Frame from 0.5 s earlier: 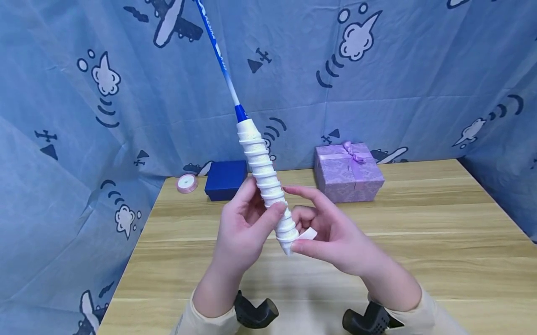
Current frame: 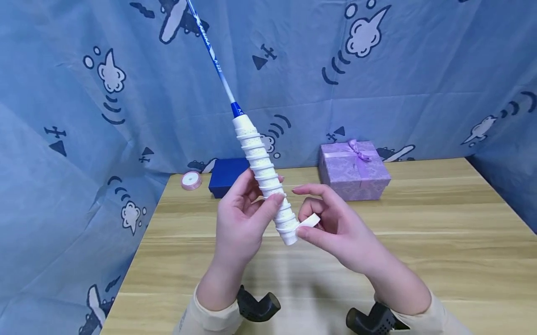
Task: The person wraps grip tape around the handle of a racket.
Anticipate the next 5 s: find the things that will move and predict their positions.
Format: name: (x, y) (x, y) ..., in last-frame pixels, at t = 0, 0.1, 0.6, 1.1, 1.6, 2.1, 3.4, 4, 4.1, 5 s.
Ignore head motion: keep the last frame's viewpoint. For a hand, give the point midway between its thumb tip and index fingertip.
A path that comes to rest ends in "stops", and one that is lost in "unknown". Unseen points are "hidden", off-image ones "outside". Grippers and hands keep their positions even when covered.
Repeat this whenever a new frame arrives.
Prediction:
blue badminton racket: (236, 108) (236, 108) (227, 110) (234, 111) (232, 112) (236, 115) (245, 111) (238, 107) (235, 108) (215, 109)
white grip tape: (300, 226) (302, 224) (304, 225) (303, 235) (299, 239) (301, 231) (296, 225) (290, 228) (291, 227) (286, 223)
left hand: (285, 181) (284, 180) (281, 179) (284, 180) (286, 180) (290, 182) (286, 184) (281, 180) (280, 180) (269, 177)
right hand: (305, 211) (308, 212) (312, 217) (311, 226) (308, 219) (309, 221) (305, 225) (308, 226) (308, 225) (305, 221)

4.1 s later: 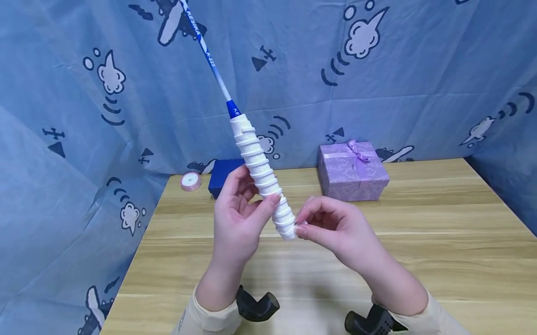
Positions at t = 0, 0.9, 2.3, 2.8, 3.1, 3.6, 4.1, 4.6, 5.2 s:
blue badminton racket: (232, 108) (212, 109) (228, 164) (228, 202) (195, 227) (296, 232) (321, 237) (331, 242) (341, 248)
white grip tape: (289, 227) (284, 222) (299, 207) (310, 225) (330, 232) (370, 230) (405, 233) (418, 244) (418, 246)
left hand: (278, 180) (267, 177) (279, 197) (286, 212) (296, 230) (282, 237) (278, 243) (275, 246) (277, 254)
right hand: (306, 225) (303, 221) (335, 222) (358, 232) (383, 228) (421, 219) (445, 227) (455, 243) (454, 243)

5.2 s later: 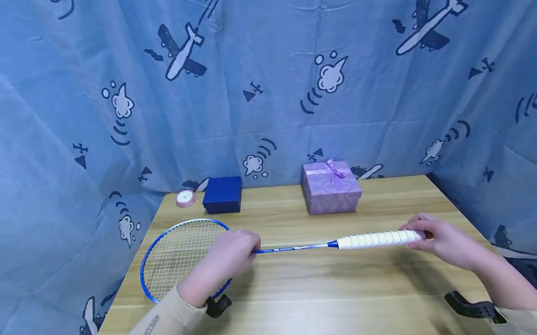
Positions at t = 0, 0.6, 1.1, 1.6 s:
blue badminton racket: (319, 246) (317, 252) (315, 255) (314, 256)
white grip tape: (379, 240) (374, 247) (369, 251) (367, 252)
right hand: (410, 239) (406, 247) (401, 251) (399, 251)

